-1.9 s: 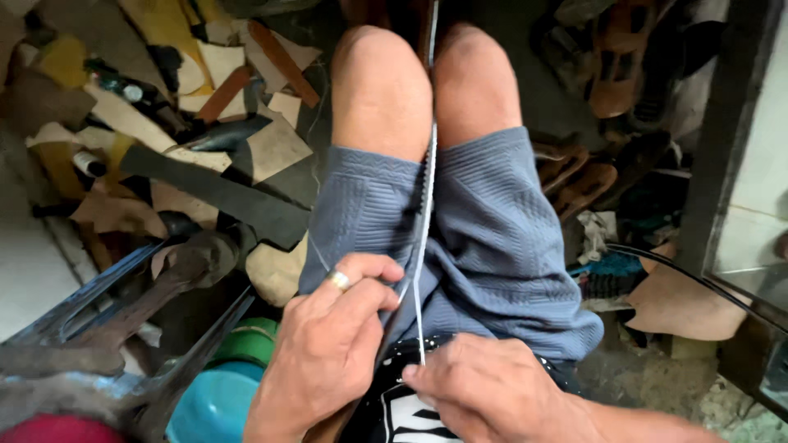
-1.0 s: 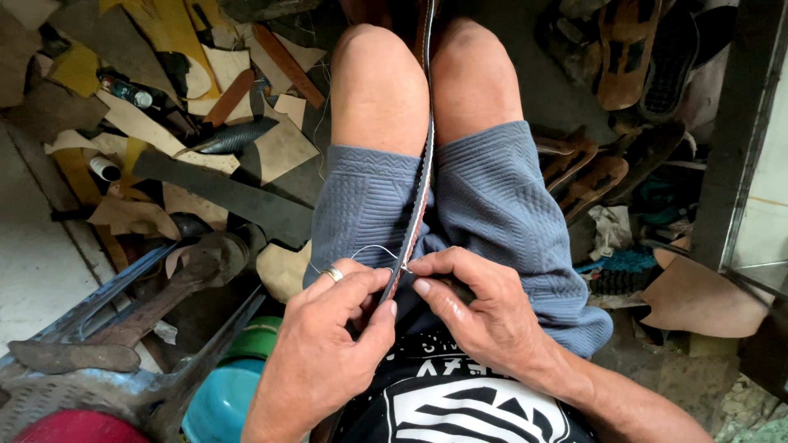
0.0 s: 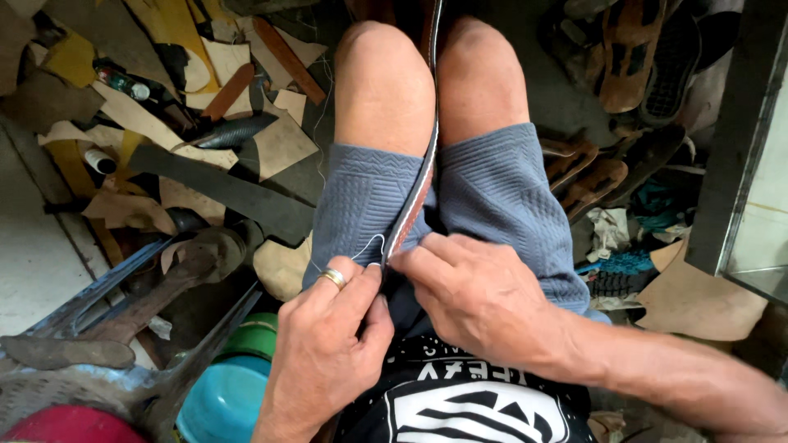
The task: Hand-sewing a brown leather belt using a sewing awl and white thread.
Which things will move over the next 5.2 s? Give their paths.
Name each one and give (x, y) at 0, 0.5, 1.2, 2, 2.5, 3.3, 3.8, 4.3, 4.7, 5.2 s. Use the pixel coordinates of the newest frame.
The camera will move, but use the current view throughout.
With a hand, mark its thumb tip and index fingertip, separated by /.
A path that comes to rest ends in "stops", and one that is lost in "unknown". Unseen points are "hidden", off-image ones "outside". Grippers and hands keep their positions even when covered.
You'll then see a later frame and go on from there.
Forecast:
brown leather belt: (408, 221) (408, 218) (411, 215) (422, 226) (427, 224) (414, 217) (446, 224) (445, 221) (417, 219) (405, 224)
wooden-handled sewing awl: hidden hidden hidden (456, 271) hidden hidden (504, 281) (517, 298) (525, 298) (490, 309)
white thread: (373, 240) (372, 239) (373, 237) (384, 242) (390, 244) (377, 237) (336, 274) (461, 272) (445, 260) (422, 262)
left hand: (374, 296)/(379, 271) (375, 292)/(381, 269) (378, 295)/(382, 273) (385, 297)/(396, 276) (396, 297)/(405, 276) (389, 297)/(393, 277) (434, 295)/(436, 281) (428, 307)/(426, 254) (391, 309)/(388, 247) (407, 301)/(395, 272)
right hand: (419, 279)/(397, 265) (420, 273)/(398, 265) (412, 266)/(396, 263) (428, 272)/(412, 265) (439, 279)/(419, 264) (431, 279)/(418, 267) (476, 279)/(460, 271) (510, 279)/(499, 264) (515, 266)/(502, 255) (467, 333)/(449, 281)

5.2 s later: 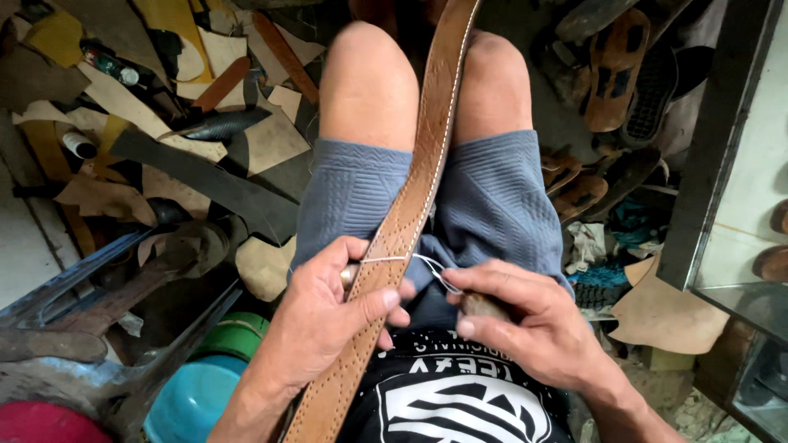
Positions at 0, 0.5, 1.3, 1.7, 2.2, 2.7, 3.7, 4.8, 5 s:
brown leather belt: (403, 221) (395, 218) (398, 221) (399, 211) (402, 211) (414, 220) (426, 219) (423, 216) (419, 216)
wooden-handled sewing awl: (483, 306) (452, 289) hidden hidden hidden (503, 271) (469, 281) (463, 266) (460, 265)
white thread: (419, 258) (394, 252) (384, 253) (375, 249) (383, 250) (422, 246) (431, 240) (307, 236) (359, 229)
left hand: (401, 297)/(389, 269) (388, 282)/(397, 258) (384, 279)/(395, 243) (383, 273)/(392, 240) (393, 276)/(401, 248) (417, 303)/(392, 221) (403, 282)/(407, 256) (162, 228)/(161, 221) (313, 241)/(325, 218)
right hand: (460, 329)/(444, 278) (433, 297)/(414, 262) (428, 280)/(411, 267) (414, 282)/(408, 267) (419, 276)/(412, 270) (475, 288)/(448, 248) (438, 293)/(423, 256) (432, 280)/(434, 224) (430, 280)/(432, 220)

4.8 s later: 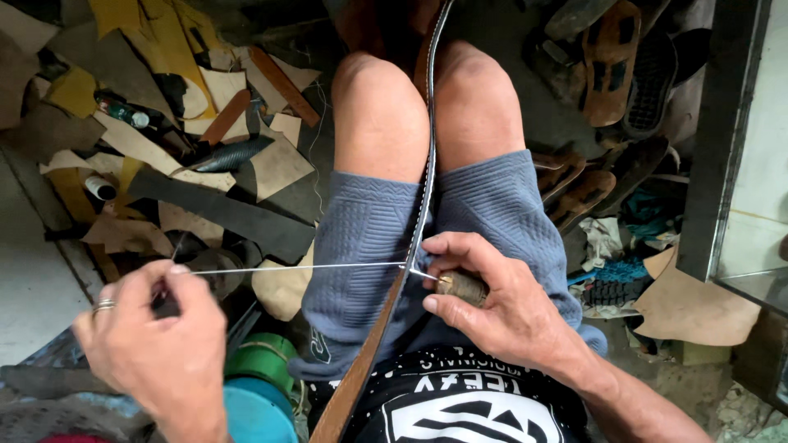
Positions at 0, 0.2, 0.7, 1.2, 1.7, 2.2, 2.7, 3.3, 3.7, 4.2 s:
wooden-handled sewing awl: (458, 287) (455, 286) (444, 300) (446, 292) (456, 299) (466, 305) (463, 300) (459, 297) (453, 304) (446, 314)
white thread: (308, 266) (353, 259) (389, 285) (397, 270) (399, 271) (406, 269) (404, 270) (402, 269) (415, 313) (393, 278)
left hand: (170, 273)/(169, 266) (310, 275)/(319, 251) (366, 311)/(377, 306) (374, 282)/(395, 265) (380, 296)/(399, 278) (382, 294)/(394, 270) (376, 292)/(385, 265) (375, 292)/(385, 270) (361, 309)/(387, 306) (387, 329)/(383, 293)
right hand: (428, 302)/(426, 248) (427, 303)/(424, 244) (428, 304)/(421, 277) (424, 306)/(419, 273) (436, 303)/(418, 269) (438, 309)/(437, 260) (437, 307)/(437, 252) (430, 310)/(431, 250) (419, 386)/(407, 353) (415, 323)/(412, 287)

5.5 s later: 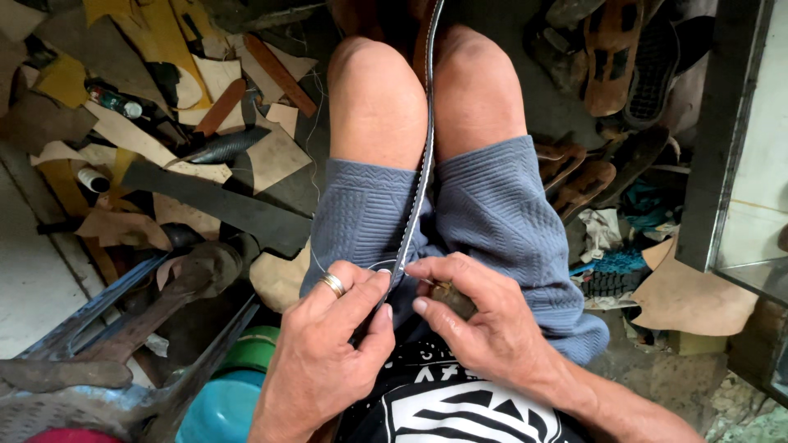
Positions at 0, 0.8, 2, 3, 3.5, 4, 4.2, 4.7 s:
brown leather belt: (409, 234) (388, 231) (405, 231) (426, 244) stops
wooden-handled sewing awl: (451, 299) hidden (451, 275) (474, 289) (471, 288) (474, 283) (476, 282) (479, 303)
white thread: (382, 262) (359, 258) (314, 258) (315, 273) (318, 272) (382, 272) (347, 263) (330, 273)
left hand: (379, 306)/(389, 274) (358, 299)/(364, 274) (384, 305)/(386, 275) (435, 314)/(389, 317) (437, 313)/(388, 311) (359, 284)/(348, 274) (295, 264)/(286, 241) (393, 331)/(392, 346)
right hand: (419, 302)/(409, 270) (406, 285)/(379, 258) (425, 295)/(399, 266) (448, 308)/(432, 288) (443, 306)/(437, 289) (448, 300)/(445, 266) (451, 300)/(441, 246) (453, 310)/(453, 262)

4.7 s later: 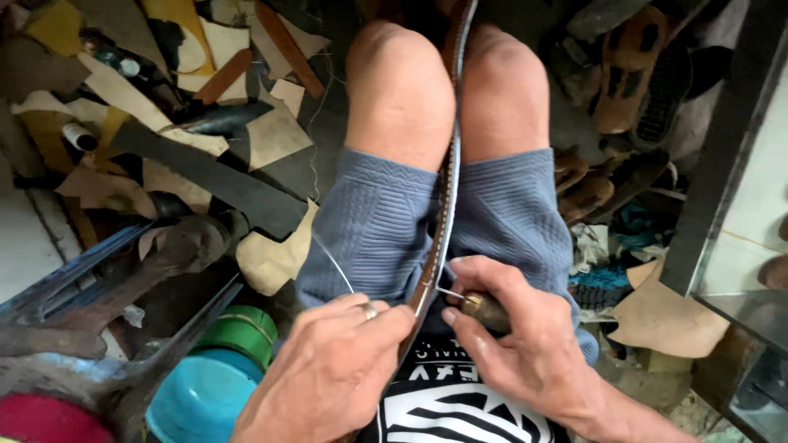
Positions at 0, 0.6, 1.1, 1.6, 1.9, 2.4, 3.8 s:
wooden-handled sewing awl: (483, 310) (470, 299) (478, 307) (485, 315) (480, 311) (472, 308) (458, 315)
white thread: (335, 265) (423, 276) (416, 279) (430, 274) (426, 273) (413, 266) (415, 284)
left hand: (395, 331)/(393, 346) (393, 292)/(418, 271) (396, 302)/(414, 288) (398, 299)/(416, 275) (394, 298)/(414, 273) (383, 299)/(405, 270) (391, 325)/(398, 294)
right hand: (455, 315)/(461, 266) (450, 306)/(442, 282) (450, 309)/(438, 276) (457, 316)/(460, 268) (449, 312)/(457, 262) (441, 317)/(447, 259) (423, 319)/(424, 285)

